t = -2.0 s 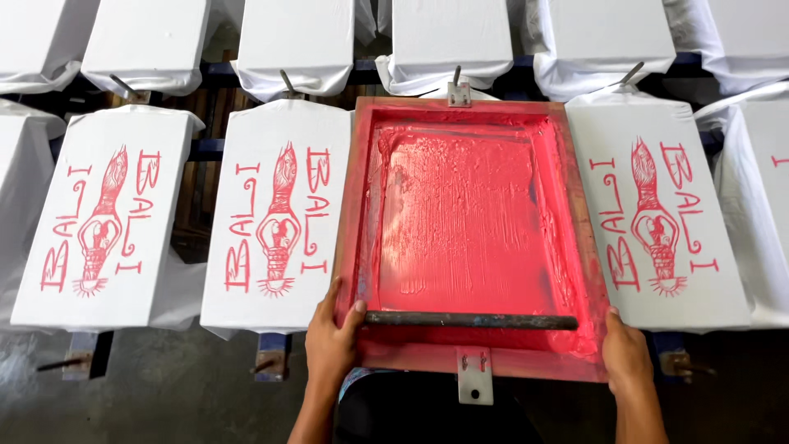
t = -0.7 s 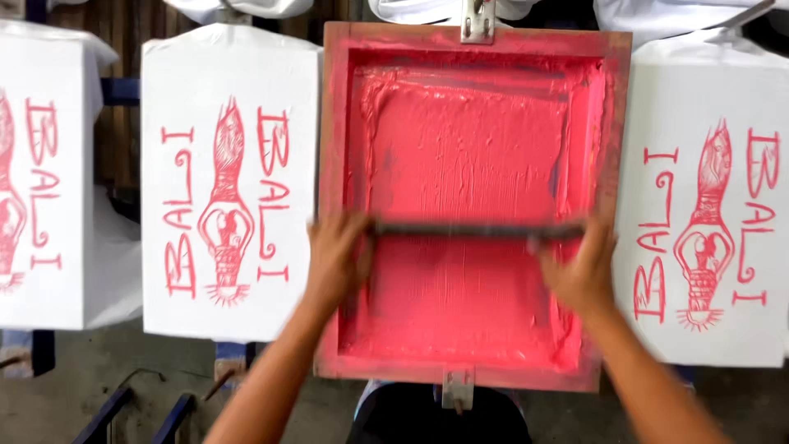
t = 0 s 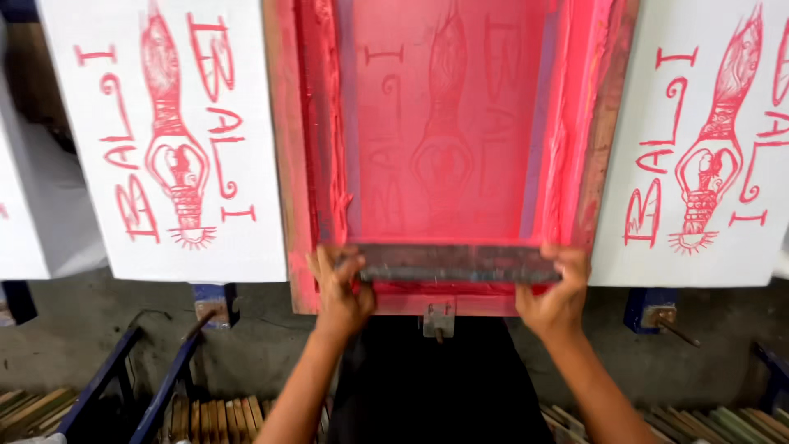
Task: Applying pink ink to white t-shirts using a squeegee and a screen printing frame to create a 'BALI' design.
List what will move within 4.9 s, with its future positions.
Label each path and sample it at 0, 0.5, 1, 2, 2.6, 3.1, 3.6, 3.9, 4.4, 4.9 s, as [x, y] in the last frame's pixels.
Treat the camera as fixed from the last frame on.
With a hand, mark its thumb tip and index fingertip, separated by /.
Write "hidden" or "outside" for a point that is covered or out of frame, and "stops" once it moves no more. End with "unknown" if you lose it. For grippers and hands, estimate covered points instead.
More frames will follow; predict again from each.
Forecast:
wooden screen printing frame: [450, 111] [450, 111] [450, 170] [427, 167] [400, 170] [425, 182] [531, 196] [505, 167] [462, 162] [460, 107]
dark squeegee: [456, 263] [442, 323] [473, 347] [442, 132] [486, 291] [486, 291] [486, 291] [486, 291] [486, 291] [468, 136]
left hand: [360, 276]/[365, 265] [423, 370]/[404, 379] [449, 392]/[429, 415] [428, 373]/[403, 396] [323, 243]/[286, 215] [299, 275]/[273, 243] [385, 317]/[347, 266] [363, 308]/[324, 259] [332, 280]/[303, 247] [331, 166]/[345, 130]
right hand: [511, 272]/[551, 265] [502, 342]/[509, 319] [472, 352]/[467, 329] [464, 153]/[438, 116] [535, 268]/[555, 260] [606, 259]/[574, 283] [699, 269]/[667, 296] [644, 259]/[623, 256] [608, 285]/[611, 286] [526, 153]/[588, 114]

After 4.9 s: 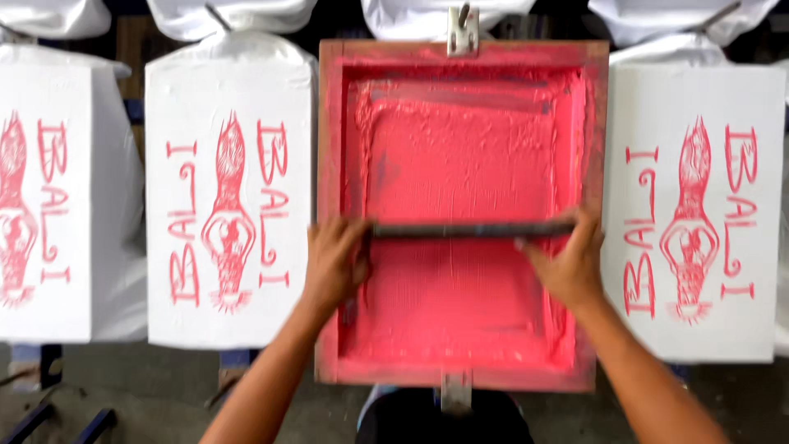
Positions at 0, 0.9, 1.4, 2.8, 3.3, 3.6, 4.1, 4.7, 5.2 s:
wooden screen printing frame: [461, 216] [461, 216] [461, 228] [443, 238] [450, 247] [456, 244] [521, 264] [505, 207] [486, 202]
dark squeegee: [471, 229] [474, 352] [479, 372] [449, 199] [438, 399] [524, 411] stops
left hand: [360, 248]/[374, 222] [377, 369]/[393, 352] [458, 409]/[456, 430] [445, 430]/outside [336, 370]/[317, 329] [336, 384]/[318, 335] [395, 412]/[362, 355] [401, 364]/[369, 325] [386, 345]/[357, 311]
right hand: [518, 242]/[564, 215] [540, 360]/[570, 358] [482, 380]/[472, 352] [468, 213]/[449, 184] [500, 381]/[507, 342] [619, 356]/[594, 377] [703, 397]/[665, 425] [654, 333]/[633, 330] [627, 344]/[625, 344]

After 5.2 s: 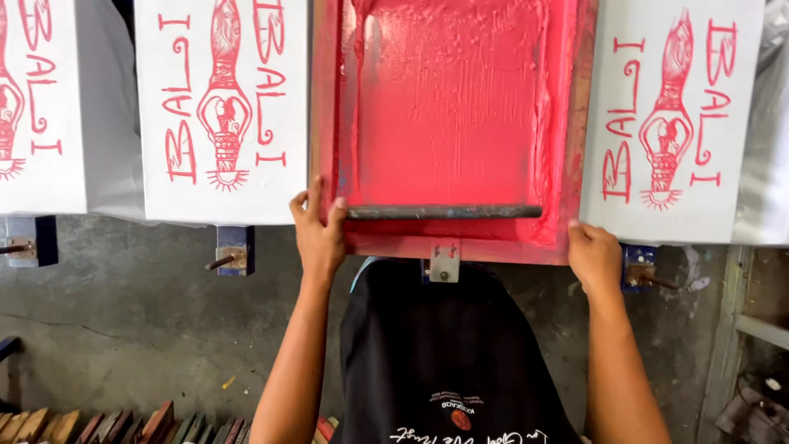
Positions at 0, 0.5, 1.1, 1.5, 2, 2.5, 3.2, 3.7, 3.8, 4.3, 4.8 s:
dark squeegee: [443, 212] [426, 185] outside [458, 188] [455, 211] [461, 200] outside [461, 184] [460, 199] [451, 209] [475, 211]
left hand: [344, 203]/[318, 178] [373, 222]/[354, 188] outside [372, 218]/[384, 200] [427, 251]/[418, 258] [374, 206]/[377, 192] outside [380, 199]/[389, 180] [381, 213]/[388, 198] [429, 260]/[417, 281] [447, 280]/[425, 301]
right hand: [572, 221]/[571, 227] [485, 210]/[511, 188] outside [512, 201]/[535, 200] [509, 229]/[509, 208] [510, 216]/[545, 189] outside [508, 196]/[544, 189] [511, 210]/[543, 206] [500, 222]/[507, 202] [470, 222]/[466, 202]

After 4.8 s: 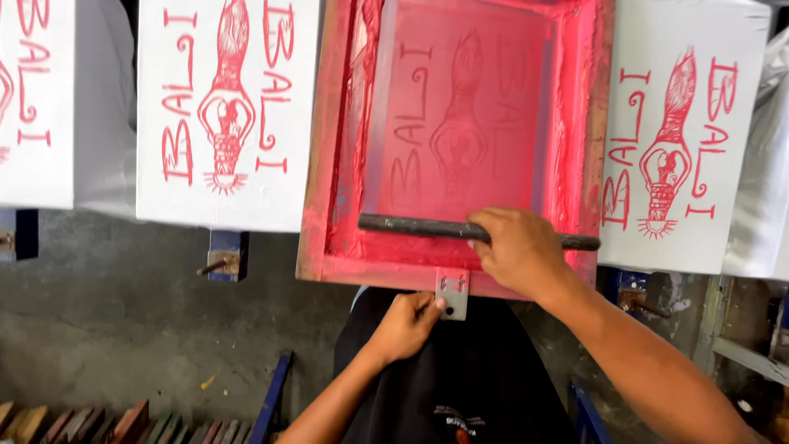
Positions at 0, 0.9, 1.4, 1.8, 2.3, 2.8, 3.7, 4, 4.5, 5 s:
wooden screen printing frame: [459, 123] [456, 133] [457, 118] [455, 130] [629, 165] [699, 161] [672, 139] [673, 164] [474, 141] [457, 112]
dark squeegee: [478, 232] [482, 24] [449, 230] [706, 262] stops
left hand: [444, 300]/[421, 320] [436, 291]/[415, 311] [327, 210]/[290, 187] [349, 221]/[322, 187] [596, 273]/[547, 232] [749, 276]/[659, 239] [683, 261]/[615, 224] [687, 281]/[611, 242] [368, 250]/[341, 218] [357, 216]/[326, 185]
right hand: [472, 243]/[470, 223] [473, 22]/[469, 5] [449, 234]/[433, 222] [600, 233]/[582, 245] outside/[764, 310] outside outside/[786, 258] outside [635, 255]/[629, 288] [573, 236]/[566, 242]

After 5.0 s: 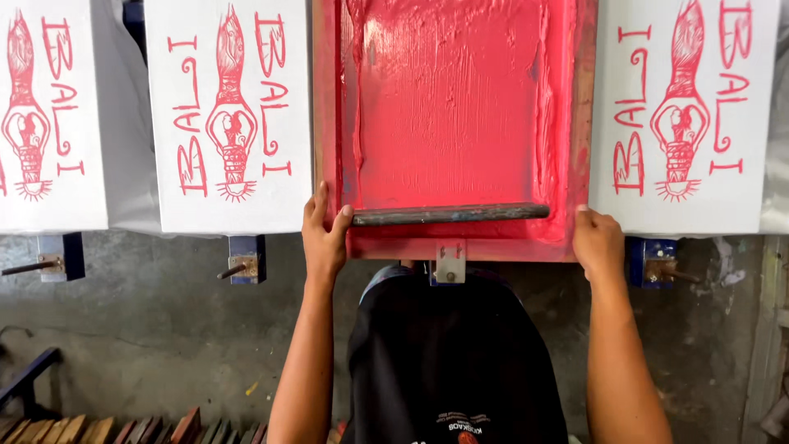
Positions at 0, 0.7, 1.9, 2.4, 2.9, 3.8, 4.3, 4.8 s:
wooden screen printing frame: [452, 99] [459, 100] [459, 100] [459, 100] [459, 100] [452, 107] [447, 115] [440, 114]
dark squeegee: [449, 215] [461, 93] [470, 155] [469, 6] [460, 203] [461, 211] [477, 240] [457, 80]
left hand: [352, 208]/[323, 183] [357, 86]/[360, 54] [374, 137]/[385, 114] [376, 2]/outside [377, 198]/[382, 182] [446, 274]/[444, 291] [445, 285]/[440, 304] [444, 280]/[427, 299]
right hand: [581, 207]/[576, 215] [504, 72]/[546, 42] [523, 118]/[553, 103] outside [507, 178]/[539, 175] [462, 217]/[458, 208] [471, 250]/[463, 232] [452, 83]/[448, 74]

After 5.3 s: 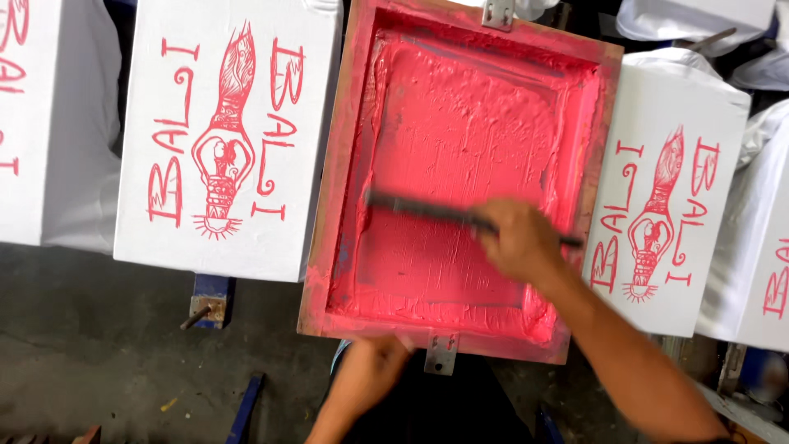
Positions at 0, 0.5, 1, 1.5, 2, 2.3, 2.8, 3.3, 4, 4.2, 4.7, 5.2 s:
wooden screen printing frame: [459, 179] [470, 195] [595, 248] [547, 184] [534, 175] [540, 177] [524, 172] [513, 155] stops
dark squeegee: [475, 220] [529, 298] [529, 298] [529, 298] [529, 298] [529, 298] [529, 298] [529, 298] [615, 27] [608, 87] [634, 211] [593, 67]
left hand: [410, 341]/[389, 370] [352, 297]/[330, 252] [487, 350]/[453, 296] [461, 291]/[419, 252] [428, 283]/[399, 246] [426, 277]/[399, 241] [420, 269]/[399, 236] [435, 280]/[403, 245] [530, 2]/outside [562, 22]/[574, 17] [638, 126]/[670, 137] [541, 10]/outside
right hand: [479, 230]/[471, 222] [602, 311]/[597, 332] [719, 380]/[678, 394] [645, 293]/[640, 285] [623, 295]/[620, 289] [630, 298]/[629, 321] [632, 295]/[637, 327] [552, 323]/[585, 281] [654, 61]/[683, 50] [642, 159]/[658, 148] [598, 286]/[628, 291] [615, 146]/[633, 133]

